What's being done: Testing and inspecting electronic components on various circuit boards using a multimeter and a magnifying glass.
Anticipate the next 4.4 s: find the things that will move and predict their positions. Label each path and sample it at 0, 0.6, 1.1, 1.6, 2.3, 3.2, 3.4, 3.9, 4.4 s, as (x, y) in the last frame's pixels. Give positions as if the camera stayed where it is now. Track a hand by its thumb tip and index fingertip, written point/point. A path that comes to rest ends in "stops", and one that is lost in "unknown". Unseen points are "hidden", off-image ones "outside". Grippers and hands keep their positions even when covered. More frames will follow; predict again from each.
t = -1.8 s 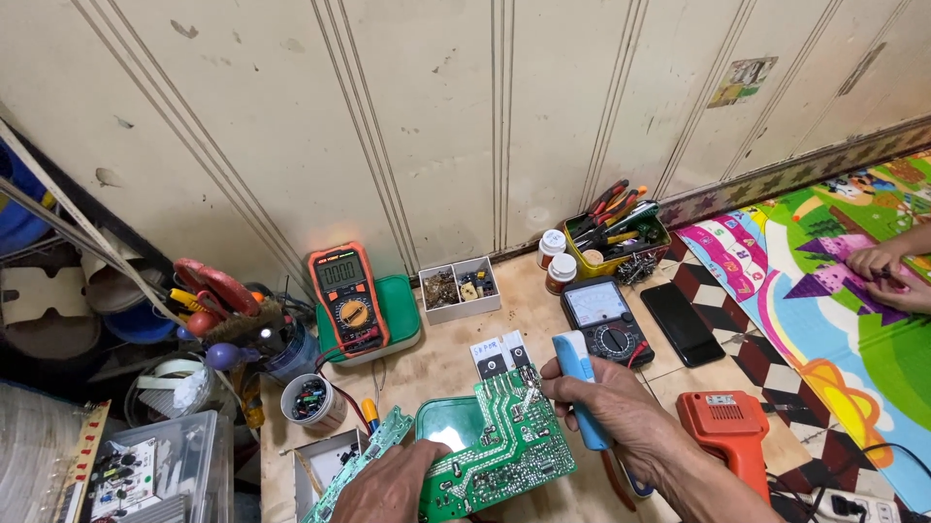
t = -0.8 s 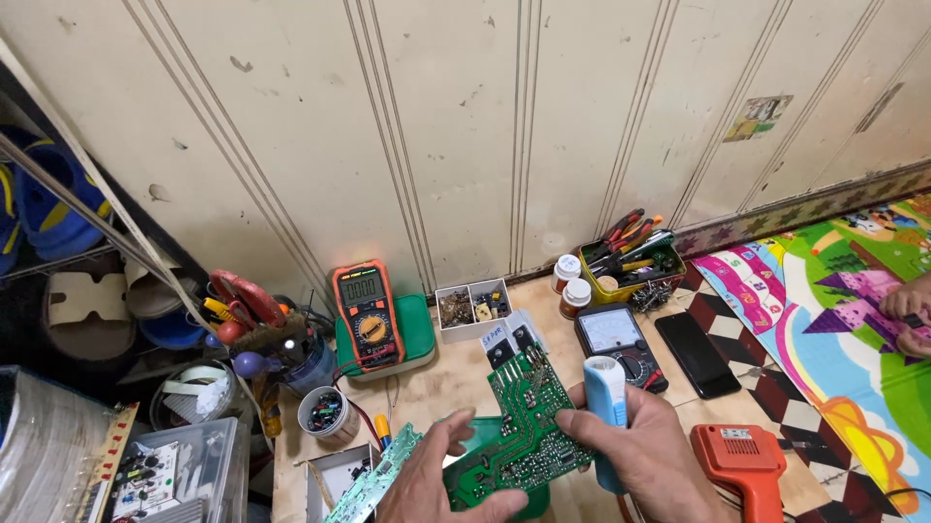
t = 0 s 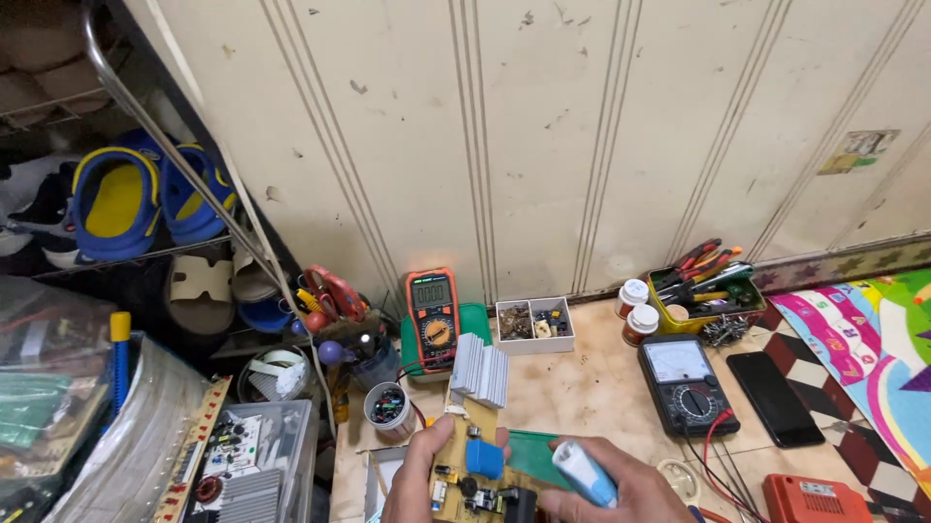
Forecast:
large circuit board with silver heatsink: (480, 450) (490, 451) (495, 455) (496, 456) (499, 455) (496, 460) (499, 460) (502, 453) (506, 450)
blue and white handheld tool: (585, 474) (583, 506) (587, 510) (586, 512) (588, 510) (583, 507) (585, 508) (589, 501) (593, 500)
left hand: (461, 431)/(468, 419) (436, 408)/(448, 405) (461, 411)/(458, 400) (455, 417)/(460, 400) (459, 418)/(467, 401) (451, 416)/(454, 416) (453, 418)/(453, 410) (438, 426)/(454, 402) (442, 428)/(455, 405)
right hand: (545, 479)/(559, 445) outside/(560, 443) outside/(571, 446) outside/(568, 448) outside/(573, 447) outside/(573, 446) outside/(574, 447) outside/(578, 443) outside/(583, 450)

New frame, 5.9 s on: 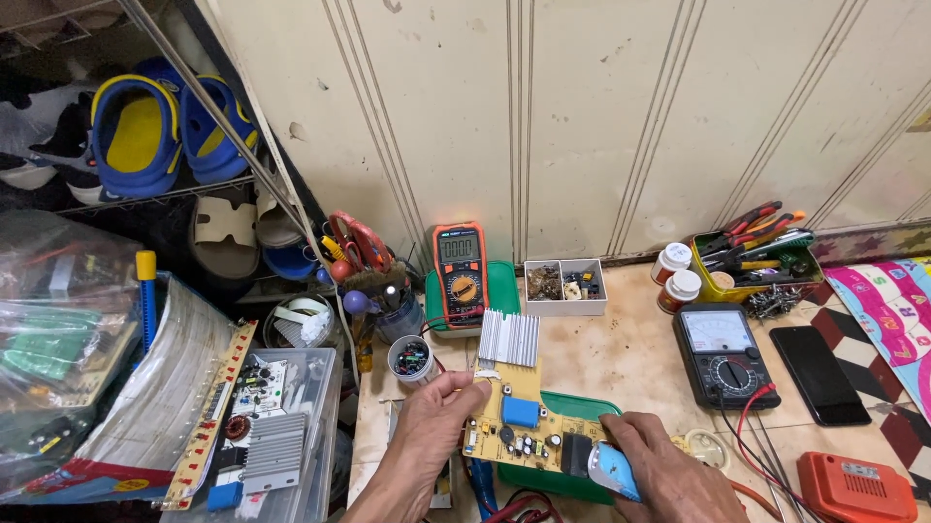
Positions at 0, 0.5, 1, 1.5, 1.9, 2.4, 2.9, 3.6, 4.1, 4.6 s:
large circuit board with silver heatsink: (529, 420) (529, 423) (531, 421) (534, 424) (536, 425) (539, 427) (549, 429) (568, 432) (598, 409) (643, 408)
blue and white handheld tool: (614, 471) (611, 473) (613, 470) (614, 470) (614, 471) (617, 472) (625, 474) (638, 476) (660, 458) (680, 448)
left hand: (488, 383)/(485, 380) (487, 385)/(484, 396) (485, 403)/(487, 382) (489, 420)/(495, 386) (485, 424)/(492, 388) (494, 422)/(491, 385) (497, 424)/(507, 390) (502, 406)/(532, 399) (492, 392)/(500, 372) (566, 488)/(565, 403)
right hand: (614, 506)/(606, 418) (613, 508)/(602, 422) (616, 505)/(608, 419) (617, 505)/(609, 418) (619, 503)/(612, 419) (619, 506)/(615, 417) (625, 505)/(623, 422) (636, 505)/(633, 427) (647, 477)/(661, 421) (675, 471)/(703, 450)

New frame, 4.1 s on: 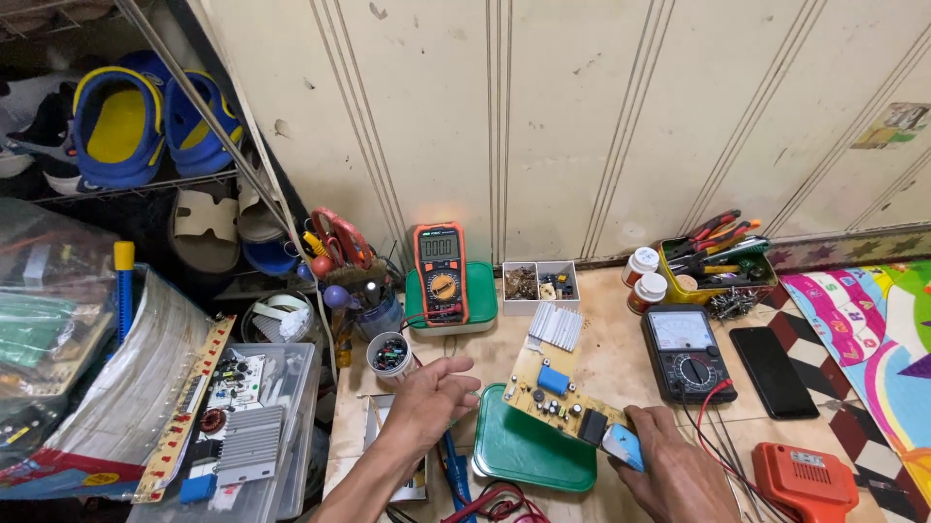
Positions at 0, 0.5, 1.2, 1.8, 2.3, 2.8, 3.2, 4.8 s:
large circuit board with silver heatsink: (563, 395) (609, 395) (627, 428) (634, 443) stops
blue and white handheld tool: (624, 447) (645, 440) (642, 461) (631, 463) (634, 475) (615, 477) (621, 473) (612, 480)
left hand: (465, 382)/(474, 364) (536, 477)/(536, 396) (578, 475)/(549, 432) (578, 501)/(570, 451) (565, 466)/(563, 446) (566, 465)/(575, 469) (567, 464)/(570, 454) (561, 479)/(580, 393)
right hand: (611, 465)/(626, 413) (639, 462)/(666, 442) (633, 477)/(664, 463) (617, 465)/(637, 451) (613, 482)/(627, 484) (598, 488)/(613, 483) (603, 481)/(617, 479) (581, 476)/(589, 477)

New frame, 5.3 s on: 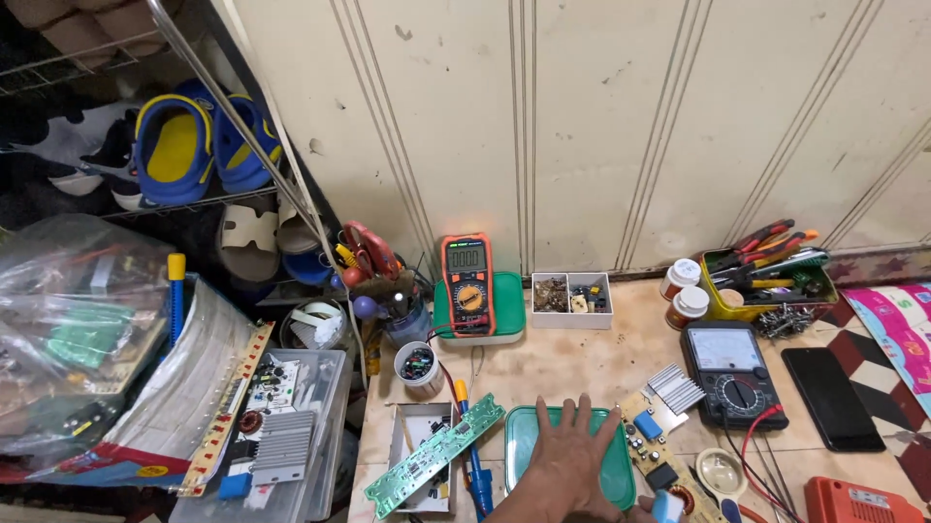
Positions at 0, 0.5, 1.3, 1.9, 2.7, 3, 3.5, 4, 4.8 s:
blue and white handheld tool: (645, 514) outside (599, 495) (590, 505) (551, 495) (516, 482) (516, 480) (510, 478) (709, 425)
green plastic container lid: (569, 459) (569, 459) (569, 459) (567, 459) (563, 452) (562, 452) (561, 449) (561, 447) (657, 437)
left hand: (624, 522)/(620, 412) (633, 489)/(613, 407) (502, 489)/(494, 481) (514, 488)/(506, 500) (531, 510)/(531, 492) (506, 495)/(503, 467) (501, 491)/(499, 465) (509, 495)/(510, 471) (542, 468)/(536, 442)

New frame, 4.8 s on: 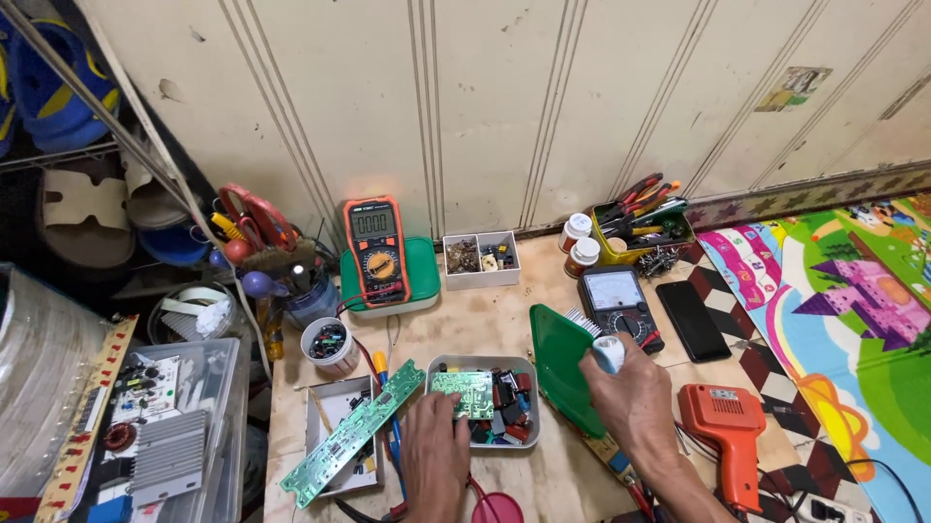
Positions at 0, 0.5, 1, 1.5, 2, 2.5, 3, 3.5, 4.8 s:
blue and white handheld tool: (608, 353) (653, 321) (650, 317) (630, 312) (614, 312) (612, 313) (609, 315) (602, 321) (606, 334)
green plastic container lid: (567, 370) (617, 347) (615, 350) (600, 350) (586, 355) (586, 355) (585, 357) (581, 361) (572, 346)
small green and brown circuit board: (463, 394) (463, 383) (454, 374) (455, 381) (459, 389) (465, 394) (482, 404) (484, 413) (484, 235)
left hand: (465, 421)/(458, 398) (448, 386)/(466, 365) (444, 366)/(443, 357) (435, 370)/(437, 352) (433, 375)/(443, 357) (445, 376)/(453, 356) (463, 382)/(480, 372) (480, 398)/(480, 401) (471, 246)/(471, 244)
right hand: (592, 357)/(591, 365) (641, 330)/(633, 319) (637, 325)/(637, 302) (618, 320)/(622, 302) (605, 323)/(606, 324) (604, 324)/(605, 325) (598, 326)/(602, 319) (592, 330)/(598, 314) (593, 342)/(599, 326)

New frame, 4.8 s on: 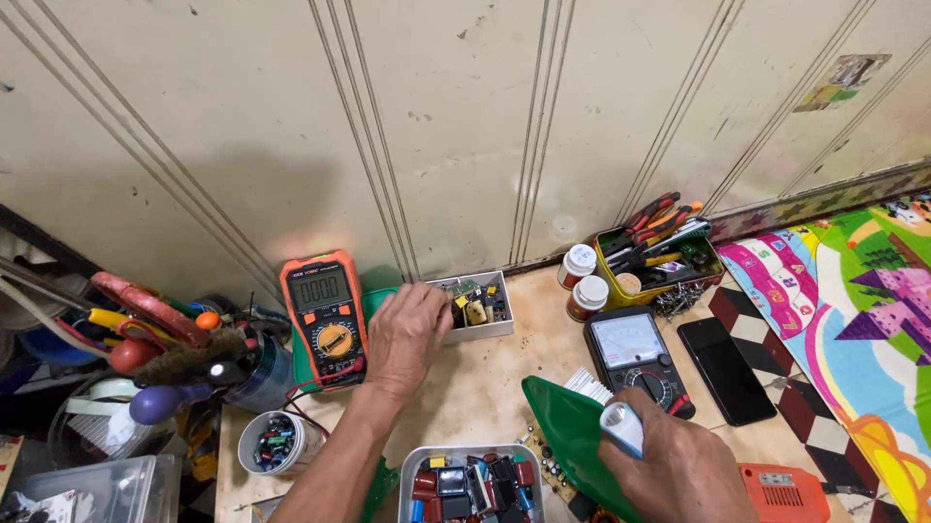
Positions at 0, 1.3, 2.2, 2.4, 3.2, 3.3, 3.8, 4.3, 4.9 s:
blue and white handheld tool: (623, 429) (620, 432) (630, 445) (630, 444) (634, 445) (634, 447) (633, 444) (625, 441) (634, 437)
green plastic container lid: (579, 446) (594, 475) (605, 490) (604, 489) (607, 489) (605, 491) (604, 488) (597, 488) (607, 478)
small black capacitor: hidden hidden hidden hidden outside outside outside (446, 521) (481, 498)
left hand: (444, 309)/(444, 308) (435, 510)/(446, 465) (435, 522)/(442, 508) (426, 516)/(452, 489) outside outside outside outside (475, 502)/(474, 484)
right hand: (606, 441)/(613, 414) (618, 452)/(626, 445) (627, 469)/(639, 454) (624, 470)/(633, 434) (630, 471)/(642, 453) (629, 471)/(640, 452) (629, 470)/(640, 447) (620, 466)/(630, 444) (629, 461)/(636, 419)

